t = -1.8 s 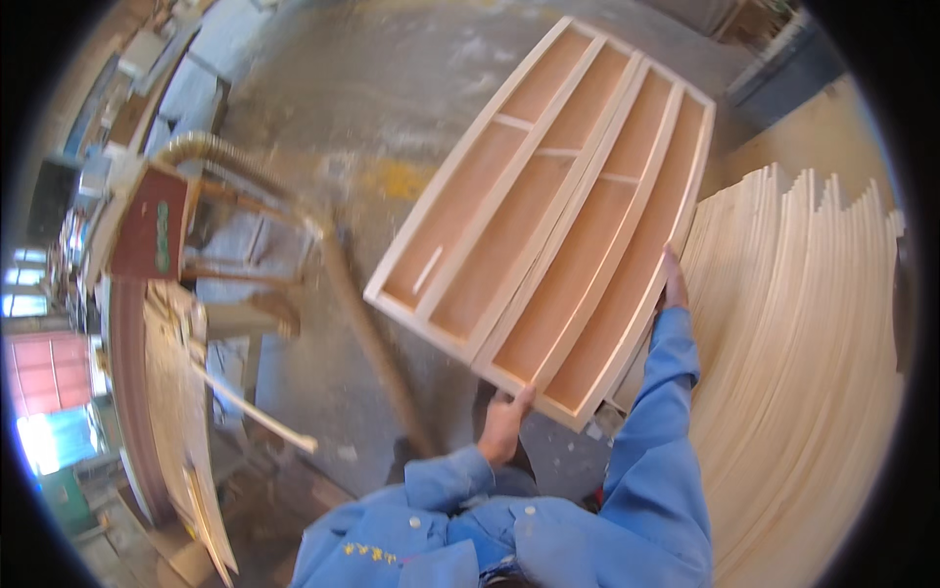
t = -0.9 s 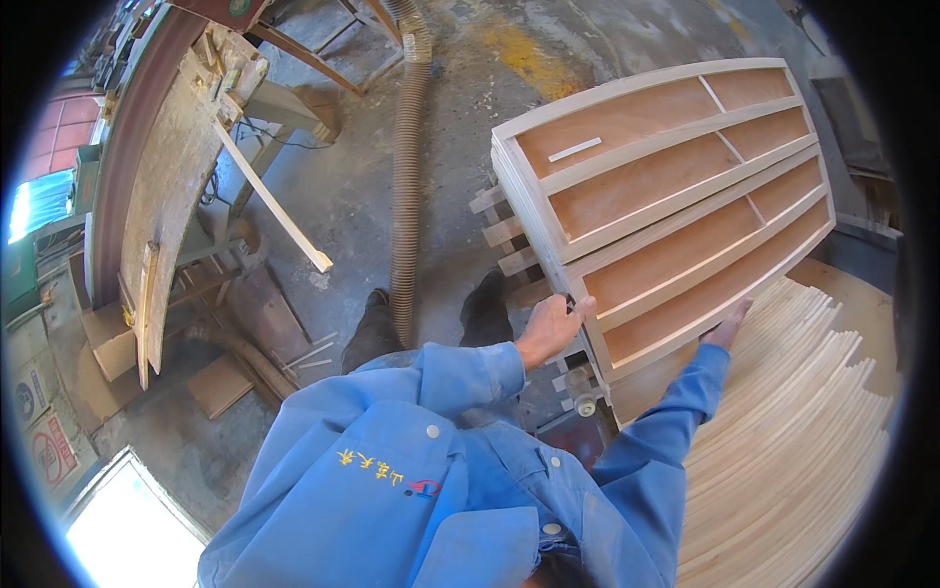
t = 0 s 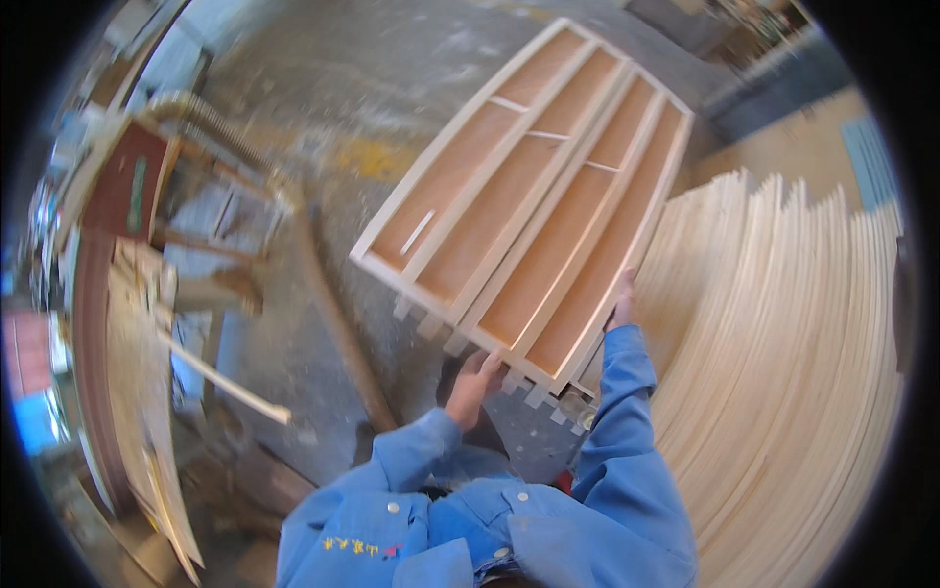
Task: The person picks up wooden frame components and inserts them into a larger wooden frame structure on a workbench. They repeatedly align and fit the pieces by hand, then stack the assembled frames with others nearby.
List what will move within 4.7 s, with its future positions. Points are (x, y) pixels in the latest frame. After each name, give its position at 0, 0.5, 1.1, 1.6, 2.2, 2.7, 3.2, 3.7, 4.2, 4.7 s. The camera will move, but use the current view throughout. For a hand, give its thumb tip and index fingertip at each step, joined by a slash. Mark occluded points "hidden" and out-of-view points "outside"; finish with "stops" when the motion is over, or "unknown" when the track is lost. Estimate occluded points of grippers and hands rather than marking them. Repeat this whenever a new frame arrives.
ribbed wooden frame panel: (595, 232) (578, 211) (574, 199) (576, 203) (564, 192) (567, 193) (579, 187) (584, 189) (578, 194) (567, 200)
left hand: (498, 355)/(504, 357) (507, 263)/(490, 229) (504, 228)/(514, 192) (540, 206)/(536, 169) (522, 205)/(526, 175) (517, 221)/(526, 182) (526, 224)/(531, 181) (528, 225)/(532, 182) (529, 214)/(531, 180) (524, 206)/(530, 171)
right hand: (630, 267)/(608, 263) (603, 269)/(599, 265) (590, 267)/(618, 260) (590, 277)/(610, 267) (666, 135)/(657, 132) (674, 119)/(661, 107) (687, 119)/(667, 111) (687, 119)/(668, 111) (672, 152)/(650, 138) (650, 188)/(640, 180)

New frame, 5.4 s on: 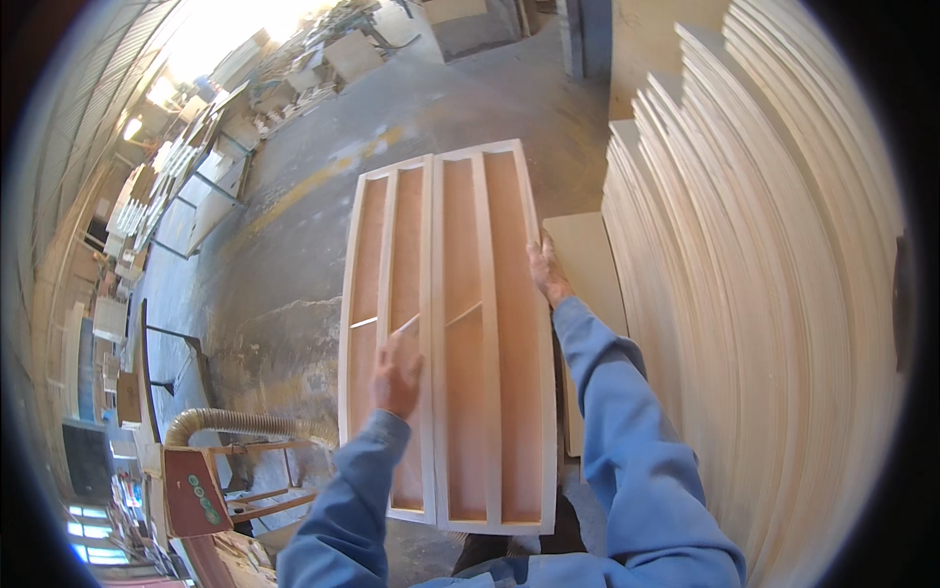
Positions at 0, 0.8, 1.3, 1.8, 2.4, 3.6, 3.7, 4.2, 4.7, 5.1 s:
ribbed wooden frame panel: (489, 326) (505, 321) (510, 333) (490, 354) (493, 381) stops
left hand: (416, 360)/(395, 334) (364, 279)/(374, 286) (364, 277)/(373, 281) (340, 406)/(363, 404) (366, 395)/(373, 397) (495, 553)/(498, 545) (495, 551)/(497, 543) (530, 555)/(528, 548) (566, 509)/(560, 500) (565, 466)/(564, 461)
right hand: (531, 240)/(541, 233) (545, 241)/(550, 229) (546, 244)/(545, 244) (594, 435)/(569, 433) (586, 470)/(588, 461) (520, 495)/(519, 484) (538, 508)/(540, 499) (587, 542)/(592, 536) (571, 574)/(582, 566) (599, 539)/(612, 530)

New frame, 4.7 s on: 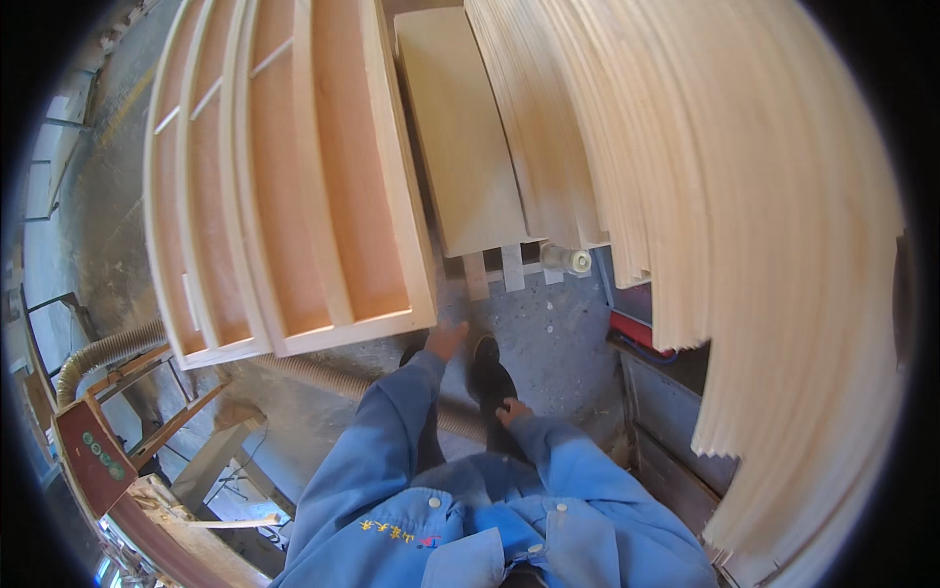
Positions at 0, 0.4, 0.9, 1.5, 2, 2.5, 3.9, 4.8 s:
bundle of veneered wooden panels: (458, 129) (458, 129) (480, 196) (472, 195) (469, 198) (473, 199) (479, 229) (514, 341)
left hand: (465, 333)/(454, 324) (451, 283)/(449, 278) (440, 251)/(447, 249) (430, 256)/(434, 254) (425, 255)/(436, 252) (422, 256)/(435, 249) (468, 345)/(448, 323) (508, 407)/(488, 390)
right hand: (493, 413)/(503, 402) (512, 366)/(525, 355) (517, 242)/(512, 238) (498, 248)/(499, 242) (499, 235)/(505, 232) (512, 234)/(508, 231) (551, 375)/(540, 360) (571, 319)/(554, 324)

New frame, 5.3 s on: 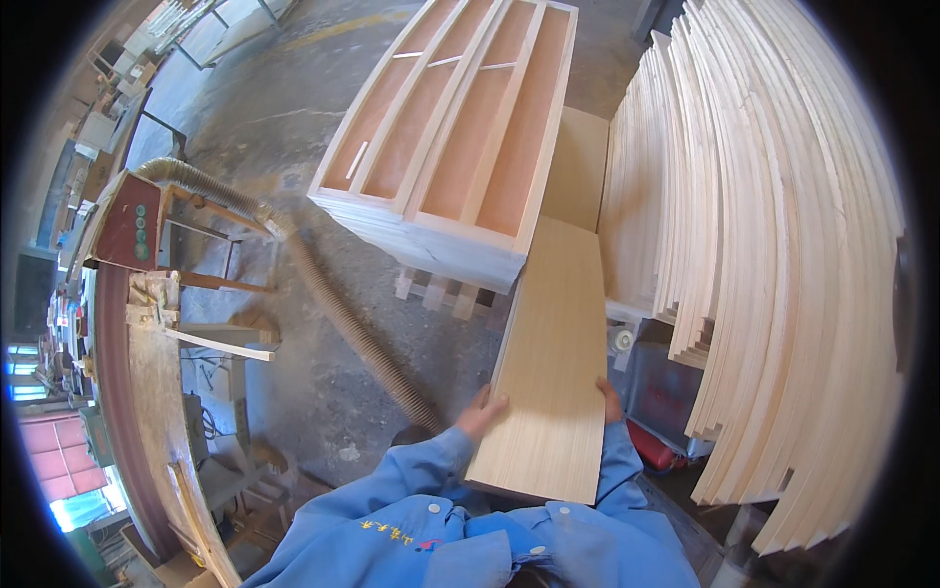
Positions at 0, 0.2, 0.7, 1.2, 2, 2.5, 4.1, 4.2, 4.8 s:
bundle of veneered wooden panels: (552, 353) (548, 368) (511, 443) (500, 449) (537, 444) (600, 399) (459, 363) (451, 329) (469, 323)
left hand: (509, 399)/(491, 389) (500, 403)/(490, 393) (453, 473)/(459, 472) (467, 454)/(459, 450) (508, 426)/(509, 434) (561, 346)/(552, 366) (398, 306)/(422, 327) (386, 286)/(400, 306) (399, 270)/(416, 283)
right hand: (598, 379)/(579, 374) (594, 387)/(576, 381) (551, 473)/(543, 468) (526, 481)/(516, 478) (583, 451)/(570, 449) (691, 418)/(666, 400) (513, 352)/(492, 356) (510, 318)/(490, 322) (524, 309)/(504, 315)

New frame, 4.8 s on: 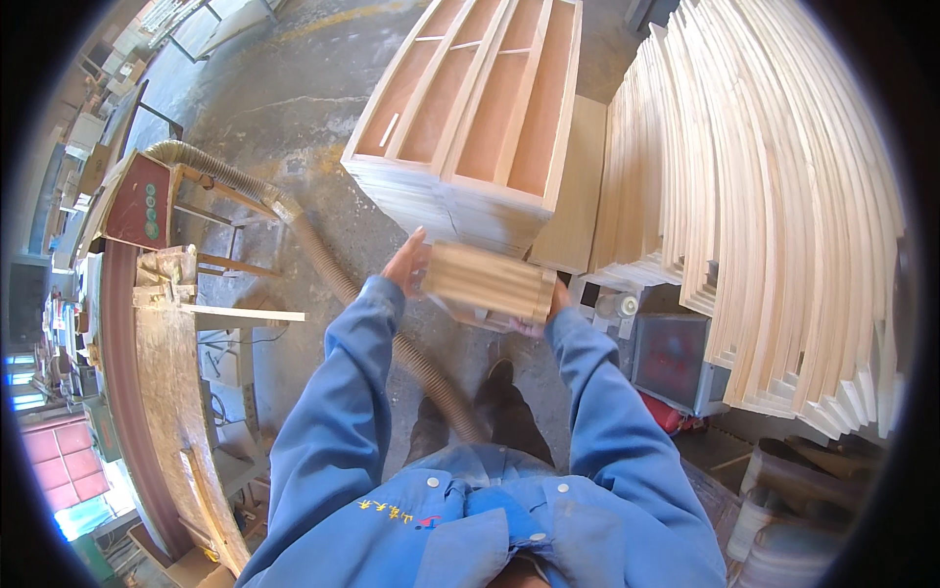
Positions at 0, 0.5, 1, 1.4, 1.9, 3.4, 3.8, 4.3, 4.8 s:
bundle of veneered wooden panels: (489, 287) (469, 363) (441, 317) (465, 259) (467, 248) (422, 292) stops
bundle of veneered wooden panels: (579, 188) (579, 188) (579, 188) (579, 188) (579, 188) (579, 188) (574, 218) stops
left hand: (424, 236)/(437, 251) (421, 337)/(436, 348) (377, 278)/(401, 290) (398, 220)/(402, 236) (405, 215)/(405, 230) (528, 252)/(524, 261) (526, 252)/(520, 257) (530, 251)/(520, 254) (514, 249)/(520, 253)
right hand: (541, 272)/(522, 279) (511, 350)/(501, 353) (489, 293)/(475, 301) (511, 245)/(499, 241) (494, 270)/(506, 240) (535, 422)/(543, 414) (537, 418)/(545, 410) stops

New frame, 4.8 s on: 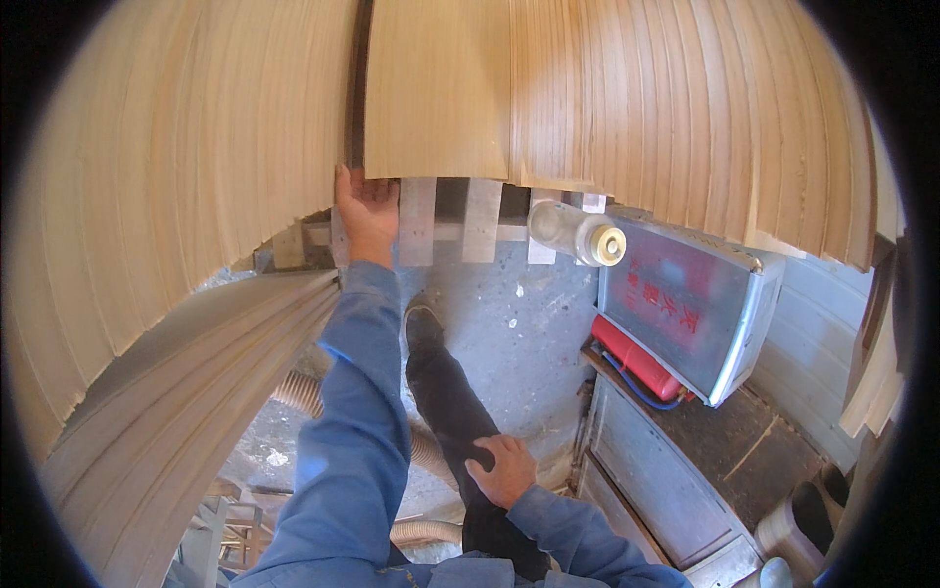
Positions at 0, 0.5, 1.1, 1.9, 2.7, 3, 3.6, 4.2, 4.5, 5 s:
bundle of veneered wooden panels: (438, 81) (453, 88) (289, 282) outside hidden hidden outside outside hidden hidden
left hand: (339, 166)/(360, 163) (373, 161)/(372, 155) (386, 301)/(373, 280) (407, 509)/(405, 475) (353, 573)/(378, 550) outside/(377, 575) (356, 500)/(381, 489) (374, 508)/(389, 493) (375, 507)/(400, 494) (452, 497)/(471, 479)
right hand: (471, 463)/(480, 444) (472, 464)/(482, 444) (470, 457)/(479, 439) (528, 372)/(511, 355) (519, 548)/(487, 532) (495, 576)/(472, 570) (486, 512)/(462, 500) (508, 484)/(488, 473) (516, 476)/(492, 464) (595, 451)/(574, 449)

